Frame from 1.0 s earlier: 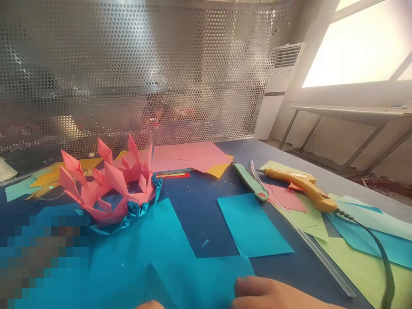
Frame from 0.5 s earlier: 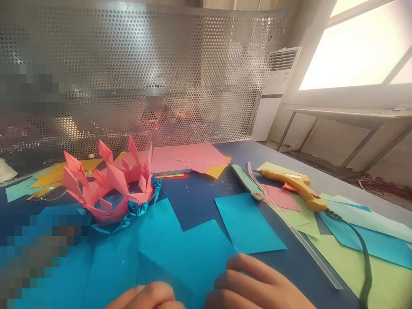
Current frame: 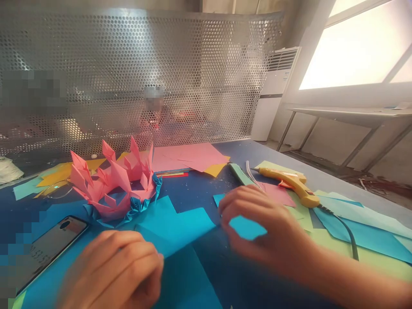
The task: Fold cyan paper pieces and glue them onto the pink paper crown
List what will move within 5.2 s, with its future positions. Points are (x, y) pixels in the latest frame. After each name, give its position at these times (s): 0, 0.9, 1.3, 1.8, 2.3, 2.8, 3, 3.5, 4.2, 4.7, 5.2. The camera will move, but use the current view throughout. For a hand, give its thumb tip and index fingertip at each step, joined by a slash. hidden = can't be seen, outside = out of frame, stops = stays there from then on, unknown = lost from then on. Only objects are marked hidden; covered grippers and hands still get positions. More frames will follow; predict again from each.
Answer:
cyan paper sheet with a crease: (171, 232) (181, 212) (182, 254) (189, 273) (206, 284) (196, 275) (197, 274) (195, 277) (192, 279) (193, 279) (192, 275)
left hand: (148, 251)/(153, 258) (133, 229)/(134, 234) (156, 244)/(152, 242) (131, 246)/(153, 244) (137, 236)/(136, 228) (141, 240)/(147, 230) (151, 255)/(164, 239) (155, 251)/(171, 222) (156, 250)/(174, 224) (161, 253)/(174, 229) (156, 258)/(170, 226)
right hand: (231, 217)/(233, 227) (239, 204)/(237, 212) (225, 295)/(212, 283) (191, 232)/(183, 206) (184, 219)/(197, 231) (204, 208)/(215, 221) (206, 213)/(197, 200) (214, 219)/(197, 221) (214, 227)/(198, 224) (217, 228)/(200, 226) (211, 226)/(198, 220)

